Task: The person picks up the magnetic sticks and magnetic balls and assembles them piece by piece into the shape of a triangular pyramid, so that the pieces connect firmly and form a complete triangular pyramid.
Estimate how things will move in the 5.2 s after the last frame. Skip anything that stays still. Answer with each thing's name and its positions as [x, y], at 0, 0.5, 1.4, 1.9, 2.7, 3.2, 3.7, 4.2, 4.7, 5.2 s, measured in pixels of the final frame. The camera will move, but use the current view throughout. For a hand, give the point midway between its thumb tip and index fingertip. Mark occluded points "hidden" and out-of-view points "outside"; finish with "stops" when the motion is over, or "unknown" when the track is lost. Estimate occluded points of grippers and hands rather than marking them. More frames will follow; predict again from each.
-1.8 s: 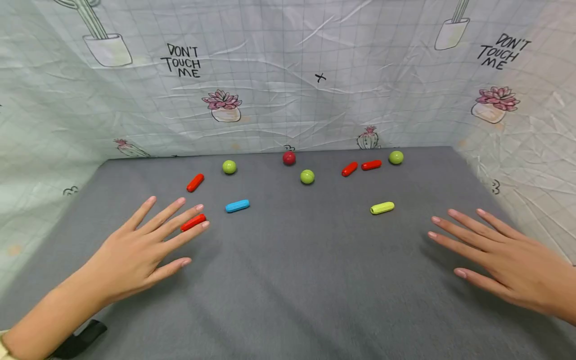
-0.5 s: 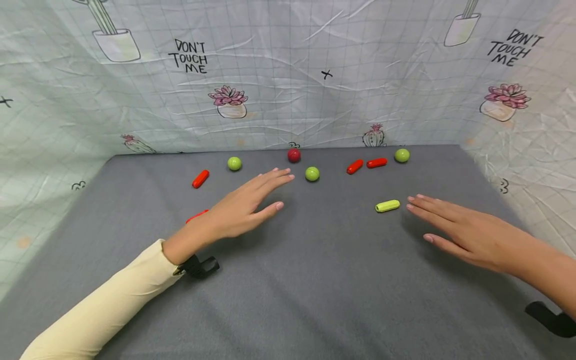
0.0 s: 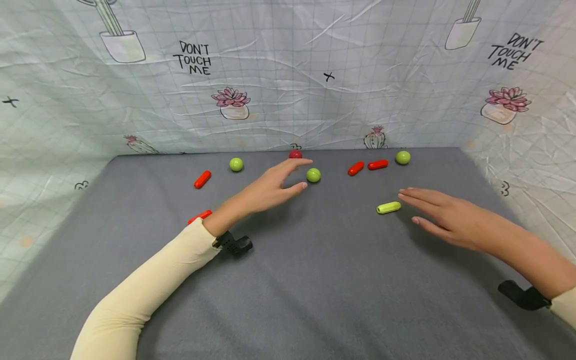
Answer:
green magnetic ball: [313, 175] [313, 175] [315, 173] [323, 174] [325, 176] [327, 180] [326, 179] [323, 182] [322, 182] [323, 188]
left hand: [308, 173] [316, 170] [319, 175] [324, 174] [325, 178] [326, 180] [326, 180] [322, 183] stops
right hand: [405, 212] [393, 206] [388, 209] [387, 208] [391, 203] stops

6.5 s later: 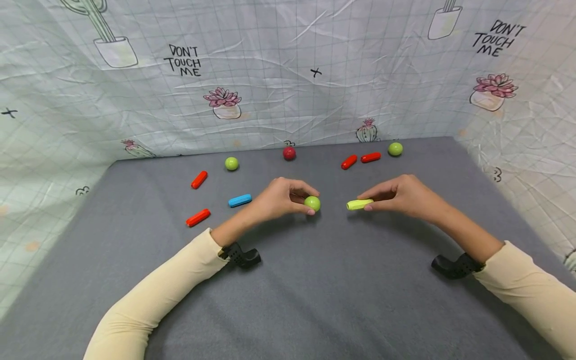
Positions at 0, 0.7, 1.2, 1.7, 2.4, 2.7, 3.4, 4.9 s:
green magnetic ball: [312, 204] [320, 208] [323, 209] [322, 210] [315, 212] [314, 216] stops
yellow-green magnetic stick: [359, 204] [354, 207] [348, 207] [342, 208] [335, 210] stops
blue magnetic stick: [239, 200] [239, 200] [239, 200] [239, 200] [239, 200] [239, 200] [239, 200] [254, 194]
left hand: [314, 206] [323, 212] [326, 212] [325, 213] [319, 215] [315, 216] [254, 200] [255, 190]
right hand: [361, 206] [355, 209] [349, 210] [343, 211] [338, 211] stops

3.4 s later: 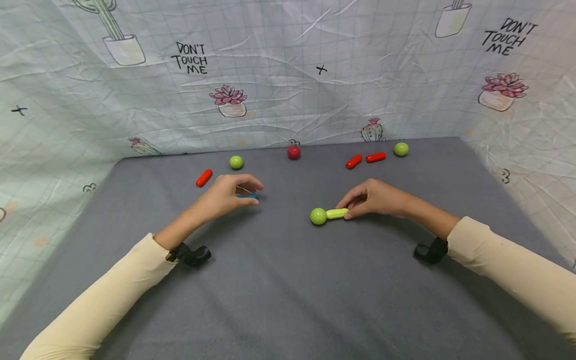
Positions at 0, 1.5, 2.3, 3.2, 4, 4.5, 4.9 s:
blue magnetic stick: [245, 197] [258, 192] [289, 201] [303, 203] [306, 202] [311, 199] [313, 198]
left hand: [258, 198] [259, 188] [284, 197] [297, 199] [302, 196] [309, 193] [311, 192]

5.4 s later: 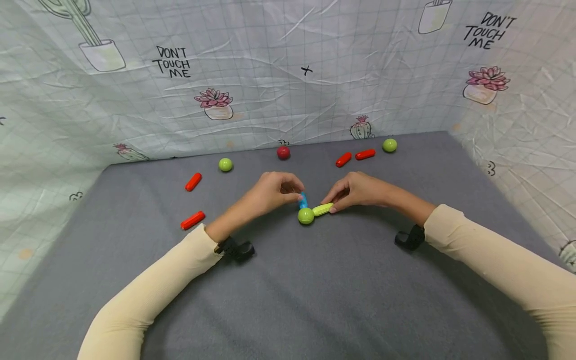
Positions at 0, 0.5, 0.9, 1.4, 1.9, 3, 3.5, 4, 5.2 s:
green magnetic ball: [306, 216] [306, 217] [301, 208] [301, 204] [301, 204] [298, 205] [298, 205] [297, 204] [294, 202]
blue magnetic stick: [303, 200] [304, 199] [308, 192] stops
left hand: [303, 197] [307, 217] [301, 209] [301, 206] [303, 204] [299, 205] [299, 206] [299, 205] [294, 203]
right hand: [326, 209] [325, 209] [324, 209] [323, 208] [323, 208] [323, 206] [328, 197] [357, 163] [395, 135]

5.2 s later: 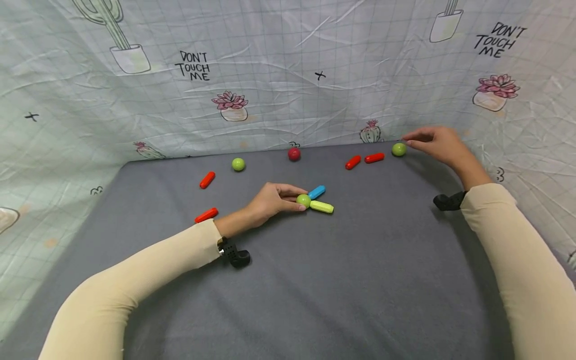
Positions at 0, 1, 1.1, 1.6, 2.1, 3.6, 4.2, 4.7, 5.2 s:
green magnetic ball: [399, 149] [398, 149] [398, 149] [399, 149] [399, 151] [367, 182] [358, 192] [351, 200] [339, 207]
right hand: [404, 139] [397, 143] [396, 144] [395, 146] [396, 148] [365, 185] [356, 195] [348, 204] [336, 209]

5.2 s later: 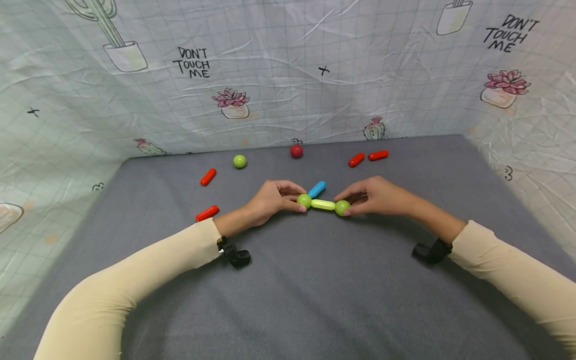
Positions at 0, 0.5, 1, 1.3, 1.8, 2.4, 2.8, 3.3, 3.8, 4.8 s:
green magnetic ball: [304, 201] [304, 203] [304, 203] [305, 204] [304, 209] [304, 212] [300, 200] [300, 193] [302, 183] [302, 184]
yellow-green magnetic stick: [323, 204] [323, 203] [323, 201] [324, 201] [322, 203] [322, 204] [317, 205] [316, 202] [307, 197] [305, 198]
green magnetic ball: [342, 208] [342, 204] [342, 198] [342, 198] [339, 198] [338, 198] [336, 209] [333, 211] [311, 214] [309, 215]
red magnetic stick: [378, 155] [378, 155] [378, 155] [378, 155] [378, 155] [378, 155] [378, 155] [379, 154] [383, 156] [368, 181]
left hand: [304, 202] [304, 204] [303, 203] [304, 204] [303, 210] [305, 212] [300, 200] [301, 192] [303, 181] [303, 182]
right hand: [339, 208] [341, 205] [341, 198] [341, 198] [337, 199] [350, 175] [376, 154] [380, 155] [384, 157] [373, 183]

